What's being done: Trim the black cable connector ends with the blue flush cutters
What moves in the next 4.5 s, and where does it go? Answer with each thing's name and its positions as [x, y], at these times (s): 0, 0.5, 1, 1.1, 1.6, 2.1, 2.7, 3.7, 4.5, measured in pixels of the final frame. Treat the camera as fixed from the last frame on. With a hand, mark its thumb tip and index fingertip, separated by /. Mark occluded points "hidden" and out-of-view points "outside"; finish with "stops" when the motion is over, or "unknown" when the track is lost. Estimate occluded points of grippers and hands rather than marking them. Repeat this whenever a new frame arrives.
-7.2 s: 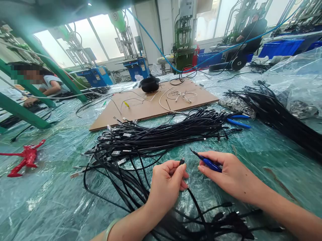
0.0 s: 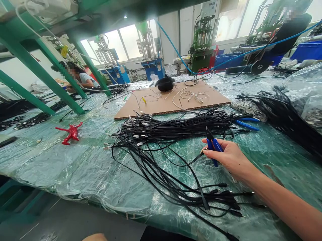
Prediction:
blue flush cutters: [213, 145] [212, 146] [211, 146] [211, 145] [207, 144] [210, 151] stops
short black connector cable: [195, 177] [195, 177] [195, 176] [196, 175] [197, 177] [197, 178] [202, 177] [202, 176] [202, 175]

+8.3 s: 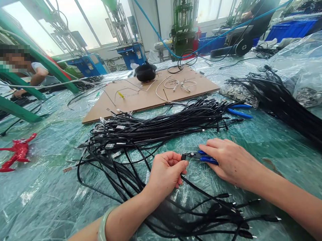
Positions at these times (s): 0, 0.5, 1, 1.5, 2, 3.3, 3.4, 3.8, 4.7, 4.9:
blue flush cutters: [203, 157] [203, 157] [203, 157] [203, 157] [204, 157] [207, 152] [208, 150] [203, 153] [205, 155] [205, 155]
short black connector cable: [198, 190] [198, 190] [197, 190] [197, 190] [197, 190] [196, 196] [194, 195] [190, 192] [194, 194] [194, 194]
left hand: [190, 161]/[185, 163] [189, 161]/[185, 163] [189, 161]/[185, 163] [189, 161]/[186, 163] [190, 161]/[186, 163] [189, 159]/[188, 165] [189, 158]/[187, 164] [185, 153]/[180, 161] [185, 156]/[183, 163] [186, 156]/[183, 165]
right hand: [209, 159]/[201, 154] [209, 158]/[200, 154] [208, 158]/[200, 153] [208, 159]/[200, 153] [208, 158]/[201, 153] [209, 153]/[202, 148] [209, 151]/[201, 146] [207, 152]/[196, 146] [212, 155]/[201, 149] [212, 156]/[200, 150]

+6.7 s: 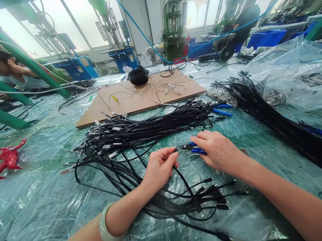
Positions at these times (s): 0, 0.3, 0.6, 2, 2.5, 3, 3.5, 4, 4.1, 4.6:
blue flush cutters: [194, 148] [194, 148] [196, 143] hidden [188, 143] [188, 142] [192, 149] stops
left hand: [180, 152]/[180, 154] [179, 151]/[180, 154] [181, 152]/[178, 155] [184, 154]/[183, 161] [182, 153]/[183, 160] [178, 150]/[178, 156] [177, 150]/[174, 155] stops
right hand: [200, 150]/[191, 143] [200, 150]/[193, 143] [189, 146]/[186, 144] unknown

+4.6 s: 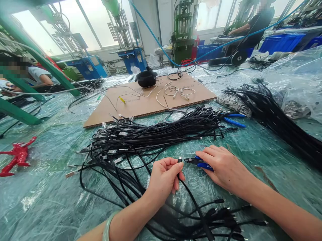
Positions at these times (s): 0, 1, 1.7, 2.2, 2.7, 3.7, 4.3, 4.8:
left hand: [185, 162]/[183, 170] [186, 162]/[184, 171] [182, 159]/[187, 166] [182, 159]/[187, 166] [184, 161]/[189, 167] [184, 160]/[189, 168] [187, 162]/[192, 169] [193, 166]/[198, 172]
right hand: [203, 164]/[197, 160] [205, 164]/[198, 159] [207, 163]/[199, 157] [208, 164]/[199, 157] [208, 163]/[199, 157] [209, 164]/[199, 157] [202, 161]/[194, 153] [198, 161]/[192, 153]

